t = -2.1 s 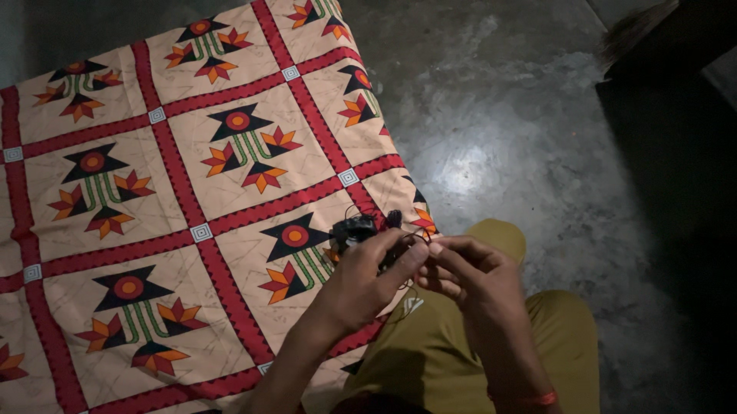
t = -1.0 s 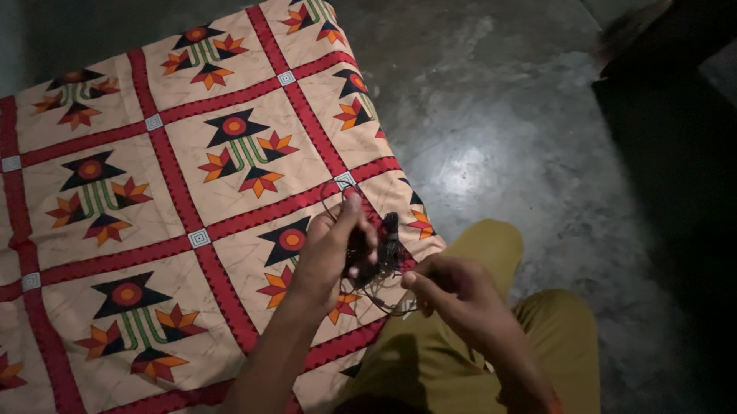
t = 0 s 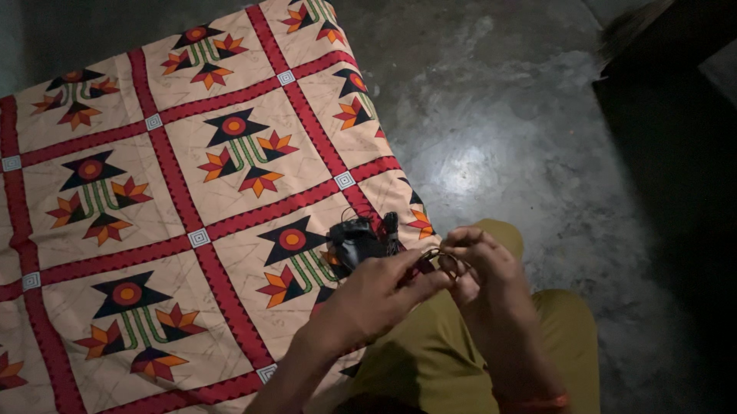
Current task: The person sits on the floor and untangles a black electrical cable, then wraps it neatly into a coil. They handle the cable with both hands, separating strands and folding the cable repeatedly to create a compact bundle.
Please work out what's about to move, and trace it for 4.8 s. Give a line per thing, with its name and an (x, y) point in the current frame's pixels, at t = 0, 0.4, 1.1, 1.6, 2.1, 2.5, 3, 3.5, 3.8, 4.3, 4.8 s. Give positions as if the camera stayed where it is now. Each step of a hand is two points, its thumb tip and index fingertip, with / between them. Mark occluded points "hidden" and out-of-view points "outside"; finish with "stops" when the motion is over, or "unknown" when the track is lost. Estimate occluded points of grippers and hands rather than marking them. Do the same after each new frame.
thin black cable: (433, 262) (421, 266) (364, 222) (386, 249) (418, 273) (424, 273) (407, 256) (359, 211) (383, 235) (402, 257) (404, 254)
left hand: (443, 277)/(439, 250) (439, 286)/(425, 280) (374, 201)/(386, 232) (402, 232)/(406, 251) (444, 292)/(440, 273) (444, 301)/(440, 271) (434, 247)/(422, 265) (379, 196)/(382, 236) (405, 227)/(397, 254) (439, 267)/(419, 291) (439, 261)/(414, 287)
right hand: (461, 244)/(453, 234) (462, 245)/(446, 238) (406, 275)/(397, 269) (424, 277)/(423, 262) (444, 265)/(447, 251) (453, 258)/(453, 248) (450, 260)/(435, 243) (416, 280)/(410, 265) (430, 293)/(414, 270) (443, 262)/(446, 245) (428, 269)/(430, 252)

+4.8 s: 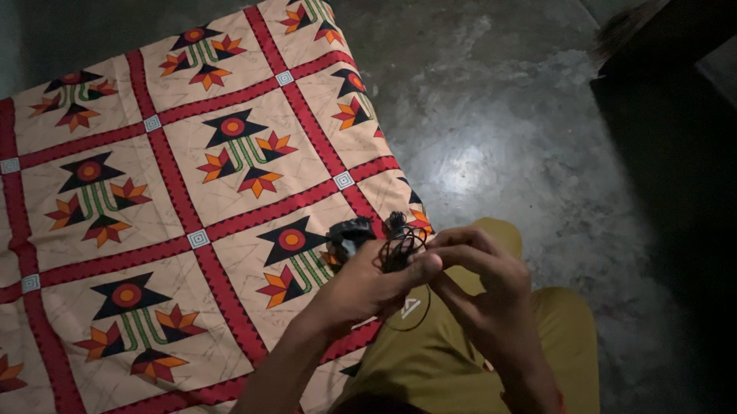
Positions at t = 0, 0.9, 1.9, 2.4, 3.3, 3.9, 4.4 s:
thin black cable: (401, 253) (416, 261) (365, 215) (397, 244) (385, 242) (410, 253) (391, 237)
left hand: (436, 260)/(412, 286) (454, 298)/(432, 272) (393, 201)/(372, 238) (429, 249)/(415, 280) (424, 249)/(410, 270) (453, 273)/(451, 277) (430, 241)/(426, 256)
right hand: (425, 268)/(427, 251) (459, 248)/(445, 236) (405, 309)/(397, 297) (429, 291)/(424, 271) (433, 279)/(431, 262) (453, 245)/(445, 235) (447, 251)/(432, 243)

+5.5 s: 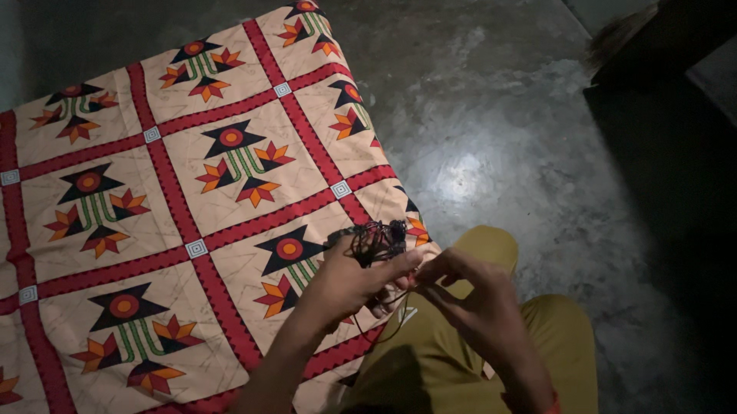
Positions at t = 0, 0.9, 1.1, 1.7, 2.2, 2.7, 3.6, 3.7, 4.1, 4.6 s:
thin black cable: (373, 245) (405, 280) (407, 290) (400, 283) (370, 242) (380, 246) (396, 246) (397, 245) (397, 242) (378, 240)
left hand: (419, 255)/(404, 277) (411, 307)/(420, 285) (412, 303)/(414, 278) (434, 282)/(414, 311) (360, 208)/(358, 248) (370, 214)/(387, 246) (405, 223)/(404, 251) (407, 220)/(403, 251) (405, 214)/(407, 243) (371, 207)/(380, 240)
right hand: (419, 283)/(422, 274) (413, 289)/(410, 264) (408, 278)/(413, 269) (428, 275)/(422, 264) (419, 283)/(423, 297) (412, 285)/(407, 276) (427, 274)/(417, 263) (417, 269)/(407, 258) (421, 263)/(407, 247) (387, 255)/(409, 253)

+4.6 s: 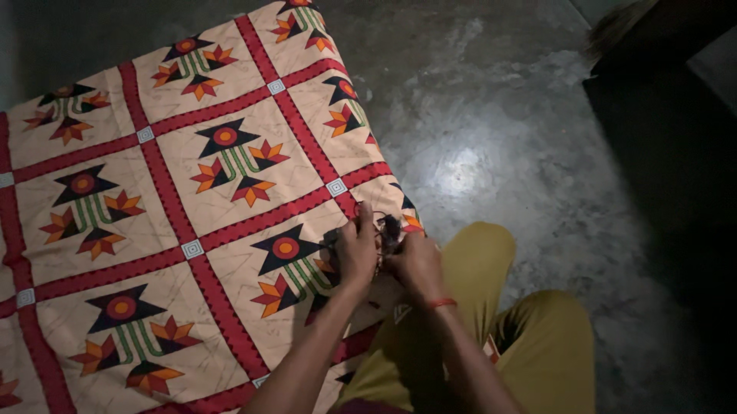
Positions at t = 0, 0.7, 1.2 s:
left hand: (366, 204)/(375, 238) (366, 201)/(368, 229) (372, 221)/(367, 220)
right hand: (382, 252)/(405, 250) (381, 266)/(387, 269) (376, 261)/(387, 253)

